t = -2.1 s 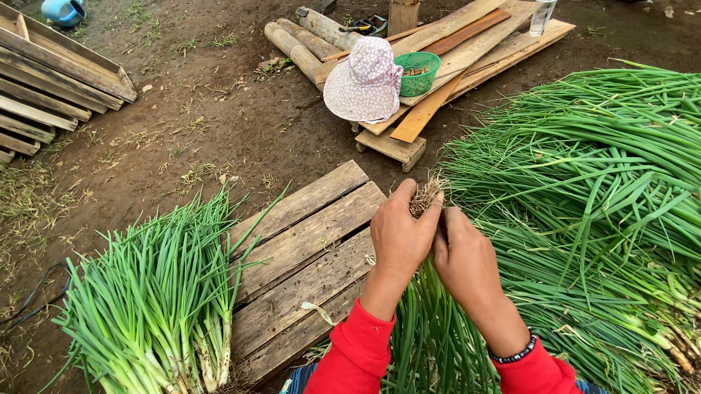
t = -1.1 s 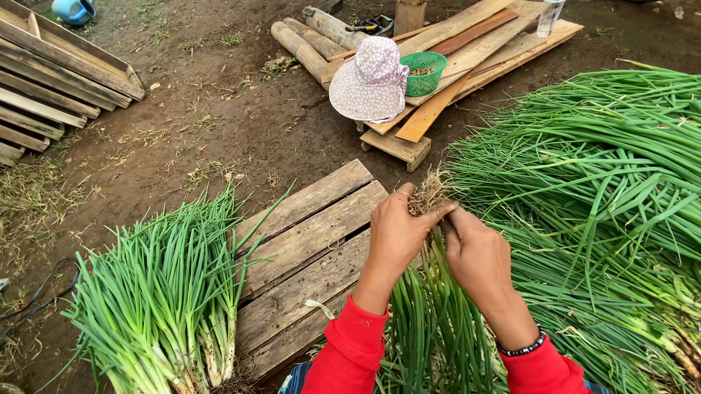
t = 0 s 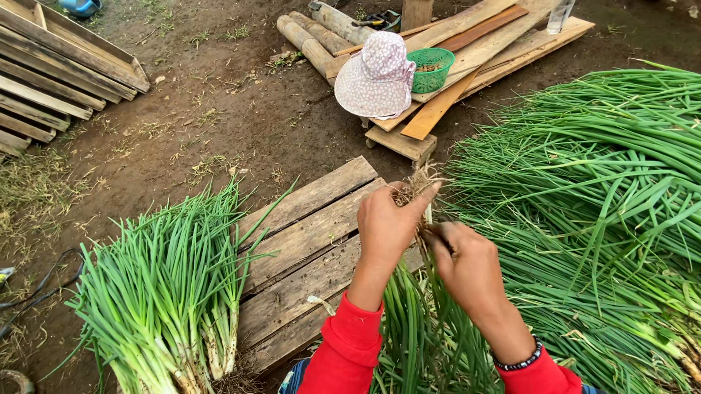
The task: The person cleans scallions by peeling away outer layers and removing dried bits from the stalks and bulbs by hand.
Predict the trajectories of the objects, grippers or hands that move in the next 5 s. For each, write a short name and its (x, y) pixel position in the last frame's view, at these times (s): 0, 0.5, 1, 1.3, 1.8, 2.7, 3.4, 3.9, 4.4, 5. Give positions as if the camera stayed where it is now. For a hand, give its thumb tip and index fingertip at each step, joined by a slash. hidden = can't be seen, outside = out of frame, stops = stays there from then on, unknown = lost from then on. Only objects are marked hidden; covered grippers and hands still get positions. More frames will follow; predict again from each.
bunch of scallions with roots: (422, 287) (439, 278) (426, 258) (432, 262) (415, 277) (402, 269) (419, 249) (407, 267) (400, 266) (405, 265)
left hand: (429, 186)/(408, 190) (448, 190)/(434, 216) (416, 176)/(387, 174) (423, 182)/(410, 187) (447, 214)/(435, 189) (423, 185)/(406, 187) (412, 190)/(407, 167) (428, 208)/(419, 163) (410, 186)/(399, 163) (399, 187)/(389, 164)
right hand: (426, 237)/(428, 237) (450, 222)/(445, 223) (497, 206)/(497, 241) (454, 220)/(450, 214) (432, 223)/(432, 226) (424, 239)/(423, 234) (405, 318)/(411, 328) (425, 252)/(410, 244) (411, 272)/(396, 260) (444, 247)/(430, 261)

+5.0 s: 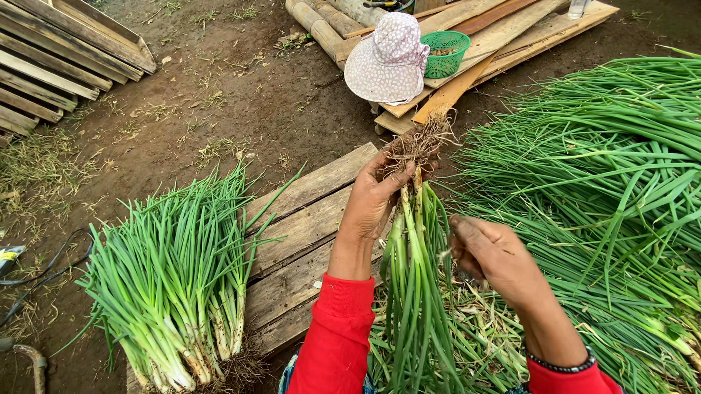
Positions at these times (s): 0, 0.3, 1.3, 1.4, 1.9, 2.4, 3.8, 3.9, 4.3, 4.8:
bunch of scallions with roots: (416, 252) (416, 251) (446, 262) (441, 256) (413, 251) (442, 234) (432, 240) (432, 234) (423, 237) (431, 226)
left hand: (413, 171)/(402, 148) (428, 174)/(415, 145) (456, 170)/(423, 131) (466, 182)/(434, 136) (439, 170)/(429, 150) (423, 170)/(405, 155) (440, 165)/(394, 159) (434, 164)/(391, 160) (422, 165)/(369, 157) (436, 166)/(396, 133)
right hand: (457, 234)/(442, 248) (429, 239)/(430, 235) (402, 229)/(404, 207) (418, 218)/(411, 195) (445, 254)/(432, 227) (458, 221)/(458, 184) (427, 232)/(420, 227) (436, 223)/(436, 217) (528, 192)/(530, 188) (496, 182)/(493, 177)

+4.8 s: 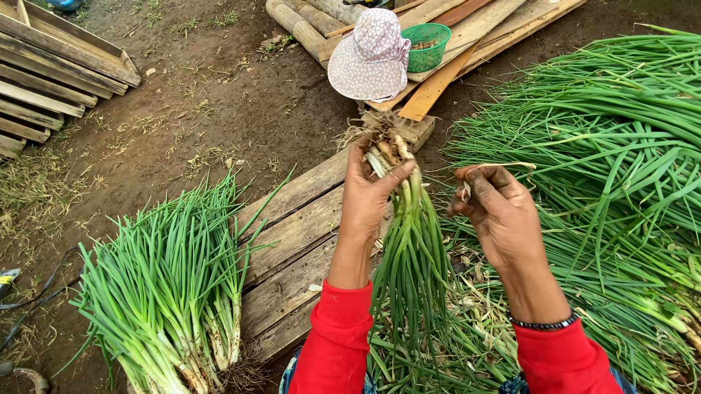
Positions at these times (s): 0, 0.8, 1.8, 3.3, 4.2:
bunch of scallions with roots: (412, 224) (400, 216) (403, 216) (429, 228) (386, 203)
left hand: (411, 165)/(371, 133) (367, 144)/(319, 144) (389, 144)/(356, 144) (423, 134)/(392, 125) (373, 157)/(374, 139)
right hand: (473, 176)/(469, 171) (394, 356)/(389, 333) (424, 226)/(424, 216) (430, 211)/(440, 175) (438, 222)/(440, 212)

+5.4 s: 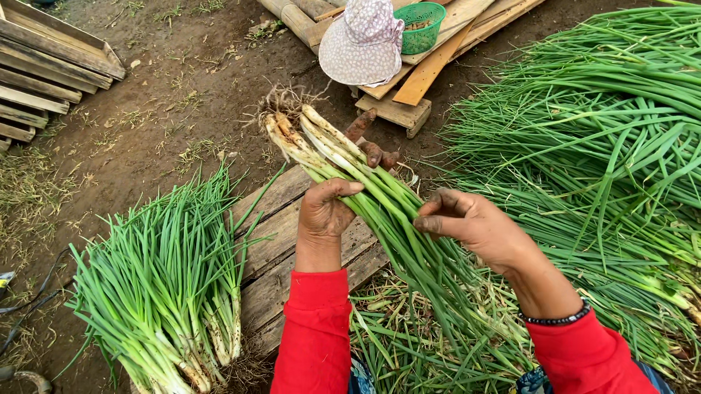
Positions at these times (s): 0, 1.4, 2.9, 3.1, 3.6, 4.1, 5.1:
bunch of scallions with roots: (378, 197) (394, 203) (353, 188) (344, 184) (371, 190) (368, 193) (291, 199)
left hand: (377, 186)/(388, 136) (409, 180)/(392, 145) (339, 163)/(345, 147) (324, 177)/(324, 155) (343, 149)/(371, 123) (357, 165)/(368, 133) (210, 163)/(236, 150)
right hand: (420, 221)/(420, 213) (425, 235)/(423, 233) (418, 227)/(405, 222) (428, 228)/(416, 222) (392, 224)/(390, 218) (425, 216)/(419, 211) (509, 236)/(510, 207)

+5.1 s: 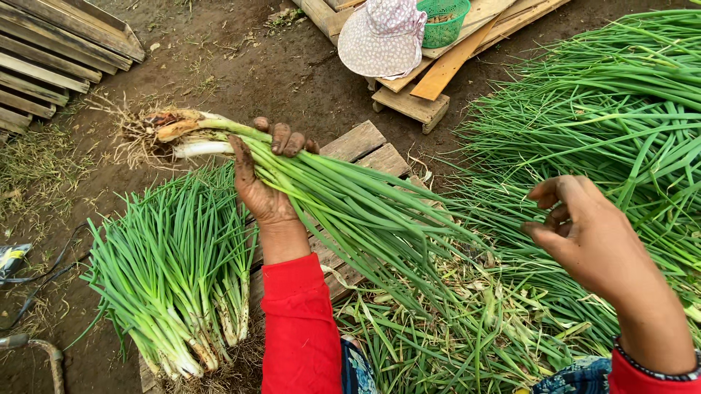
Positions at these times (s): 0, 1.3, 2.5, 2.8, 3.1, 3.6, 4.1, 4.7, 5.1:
bunch of scallions with roots: (312, 181) (290, 195) (293, 189) (288, 188) (291, 186) (284, 179) (370, 144) (302, 148) (300, 159)
left hand: (236, 140)/(261, 128) (188, 157)/(206, 139) (194, 150)/(212, 136) (188, 151)/(205, 134) (197, 149)/(216, 134) (205, 133)/(222, 140) (362, 130)/(322, 88) (275, 115)/(273, 112) (254, 122)/(253, 118)
right hand: (529, 231)/(531, 203) (472, 249)/(465, 239) (462, 266)/(465, 248) (485, 258)/(480, 247) (459, 245)/(466, 227) (460, 283)/(466, 270) (387, 205)/(372, 164) (625, 224)/(630, 219) (529, 241)/(529, 235)

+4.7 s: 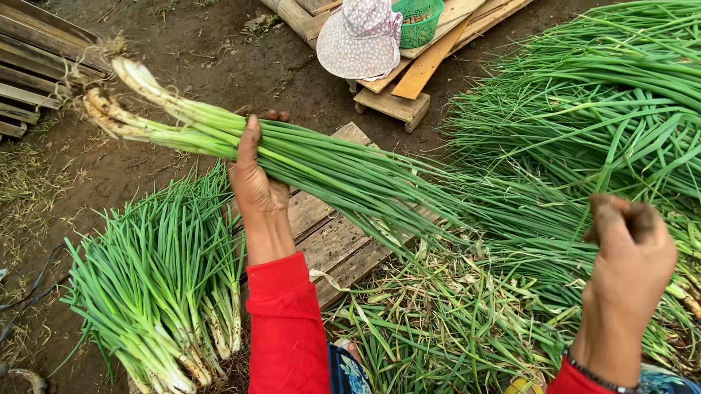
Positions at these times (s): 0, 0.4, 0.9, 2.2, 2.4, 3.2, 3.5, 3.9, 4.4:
bunch of scallions with roots: (285, 153) (284, 165) (285, 166) (274, 164) (275, 165) (275, 169) stops
left hand: (256, 121)/(254, 118) (234, 129)/(233, 125) (238, 131)/(236, 118) (231, 130)/(230, 126) (231, 132)/(229, 125) (222, 135)/(220, 126) stops
right hand: (604, 210)/(608, 205) (515, 232)/(514, 227) (464, 189)/(463, 181) (421, 291)/(427, 270) (404, 281)/(401, 275) (466, 255)/(464, 241) (453, 248)/(451, 241) (461, 255)/(461, 242) (448, 253)/(449, 248)

